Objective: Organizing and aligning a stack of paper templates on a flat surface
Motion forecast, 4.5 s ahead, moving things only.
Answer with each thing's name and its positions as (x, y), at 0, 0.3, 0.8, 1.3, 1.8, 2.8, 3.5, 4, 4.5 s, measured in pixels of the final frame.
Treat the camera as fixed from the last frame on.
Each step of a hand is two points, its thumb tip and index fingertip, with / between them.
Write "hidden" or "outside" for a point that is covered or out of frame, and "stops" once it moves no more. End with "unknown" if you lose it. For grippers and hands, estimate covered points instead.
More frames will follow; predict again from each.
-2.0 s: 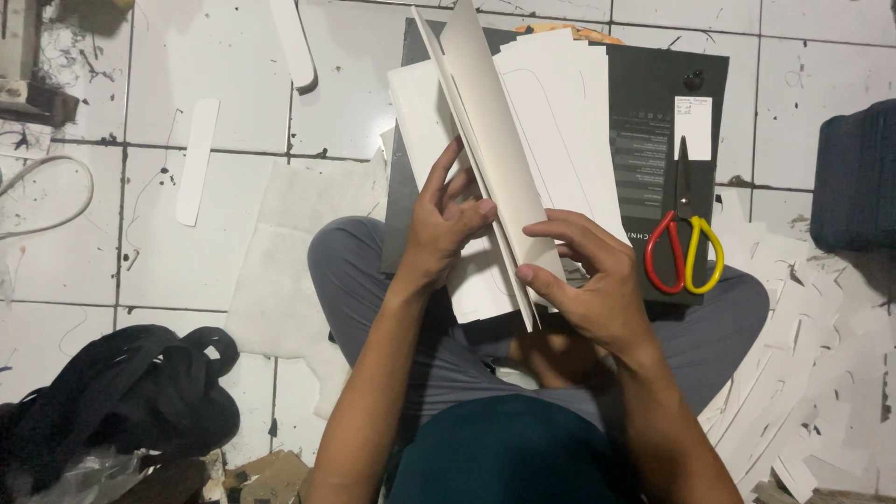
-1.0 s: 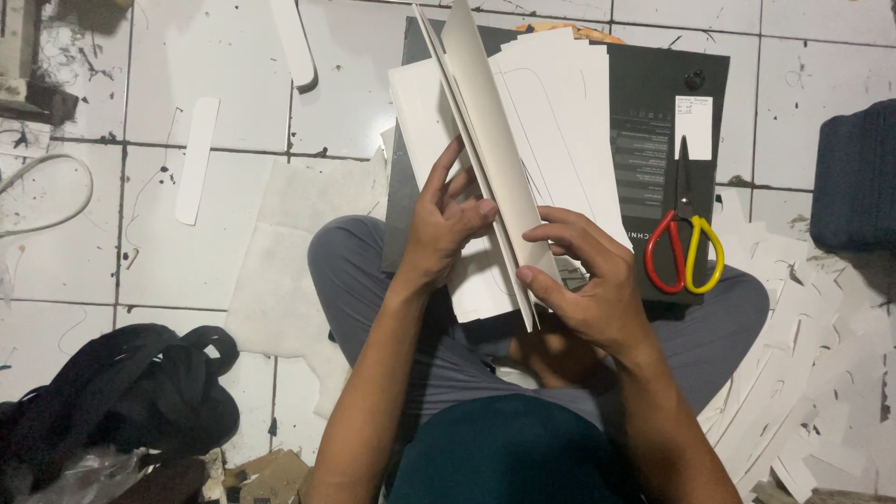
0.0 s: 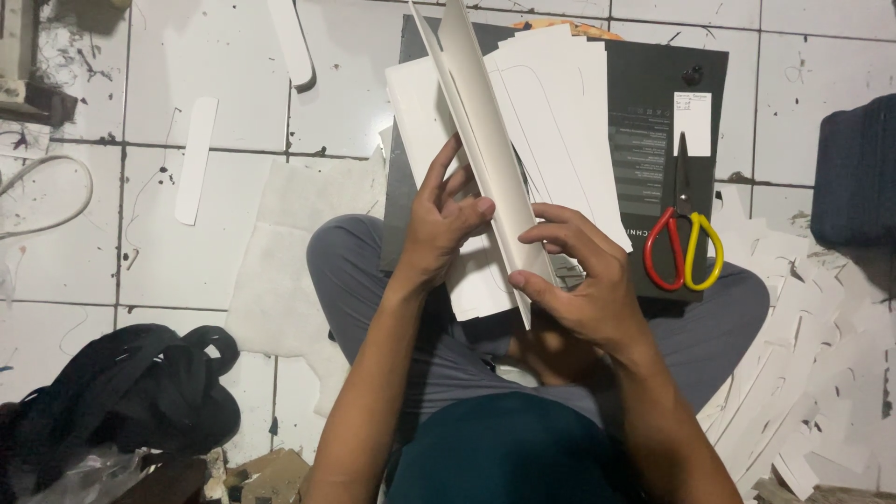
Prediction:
right hand: (509, 274)/(523, 239) (512, 272)/(524, 239) (514, 272)/(521, 248) (511, 277)/(528, 249) (511, 278)/(528, 250) (509, 283)/(517, 249) (511, 282)/(516, 248) (520, 277)/(516, 243) (513, 278)/(505, 245)

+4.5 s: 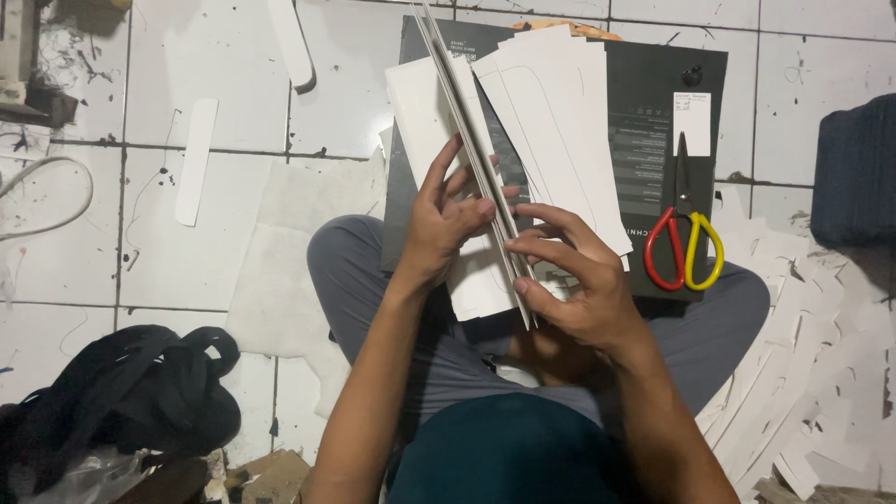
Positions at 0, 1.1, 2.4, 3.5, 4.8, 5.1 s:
stack of white paper templates: (479, 165) (485, 159) (446, 171) (481, 175) (468, 187) (458, 186)
left hand: (493, 204)/(457, 134) (502, 206)/(461, 133) (360, 217)/(382, 169) (507, 211)/(502, 152) (477, 212)/(507, 162) (462, 220)/(467, 180)
right hand: (513, 278)/(506, 244) (526, 259)/(516, 220) (446, 265)/(488, 186) (497, 280)/(513, 213) (523, 275)/(540, 227) (539, 255)/(540, 250)

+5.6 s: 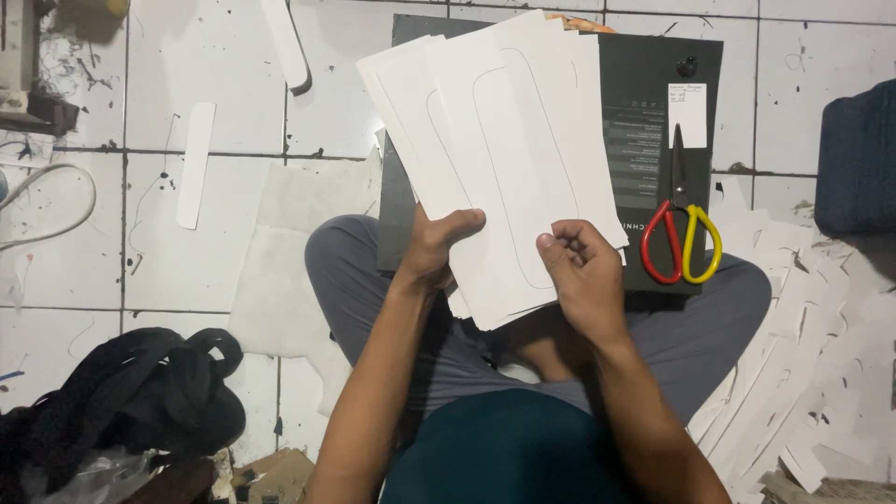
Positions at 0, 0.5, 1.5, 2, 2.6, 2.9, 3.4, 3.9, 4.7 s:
stack of white paper templates: (445, 189) (448, 190) (444, 189) (440, 190) (451, 190) (453, 179) (478, 176) (484, 174) (466, 177)
white template sheet with outline: (496, 171) (501, 172) (608, 136) (565, 157) hidden hidden hidden hidden hidden
white template sheet with outline: hidden hidden (481, 173) (498, 174) (568, 172) (568, 158) stops
left hand: (482, 228)/(467, 185) (479, 217)/(470, 182) (461, 217)/(451, 184) (477, 229)/(470, 192) (410, 180)/(500, 161) (444, 189)/(493, 163) (490, 207)/(491, 154) (506, 226)/(487, 141) (481, 206)/(478, 149)
right hand: (545, 237)/(547, 237) (557, 227)/(544, 234) (593, 215)/(602, 175) (519, 230)/(530, 209) (570, 195)/(594, 167) (478, 287)/(508, 212) (512, 277)/(519, 219) (511, 283)/(529, 218) (556, 208)/(584, 183)

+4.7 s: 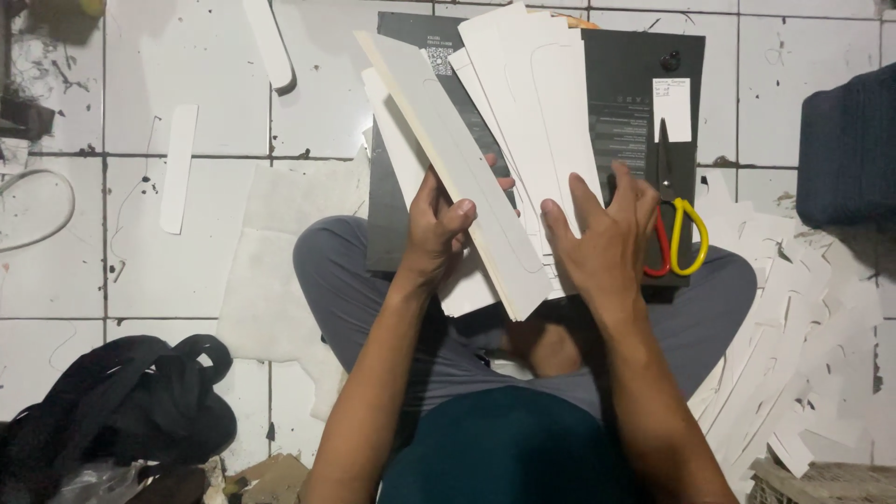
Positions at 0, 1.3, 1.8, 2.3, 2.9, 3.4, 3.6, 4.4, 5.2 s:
stack of white paper templates: (456, 175) (482, 161) (488, 161) (483, 161) (482, 162) (483, 161) (471, 162) stops
left hand: (472, 204)/(467, 148) (499, 211)/(460, 134) stops
right hand: (546, 204)/(573, 179) (561, 235)/(549, 189) (515, 267)/(527, 209) (526, 260)/(533, 204) (516, 266)/(529, 205) (533, 255)/(535, 201) (528, 250)/(511, 217) (530, 252)/(516, 223) (532, 258)/(525, 234)

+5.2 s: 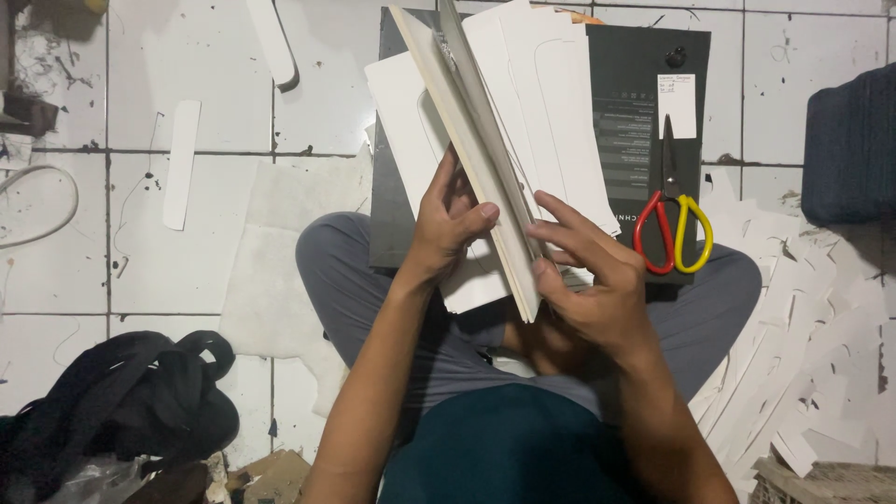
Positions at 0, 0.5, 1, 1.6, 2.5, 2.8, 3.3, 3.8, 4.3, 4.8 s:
right hand: (534, 258)/(527, 234) (517, 270)/(528, 256) (520, 271)/(534, 256) (526, 268)/(536, 254) (523, 271)/(529, 257) (525, 272)/(529, 257) (524, 275)/(526, 262) (522, 268)/(529, 260) (521, 263)/(545, 249) (528, 257)/(543, 248)

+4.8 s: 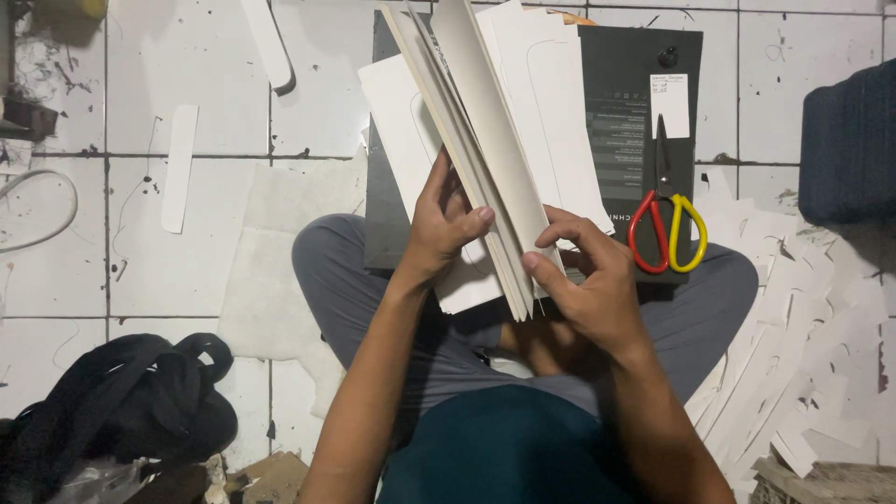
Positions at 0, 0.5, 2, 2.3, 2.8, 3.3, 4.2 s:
right hand: (524, 254)/(539, 245) (513, 265)/(522, 239) (520, 267)/(532, 235) (512, 273)/(527, 234) (518, 271)/(531, 231) (513, 273)/(527, 232) (521, 263)/(519, 248)

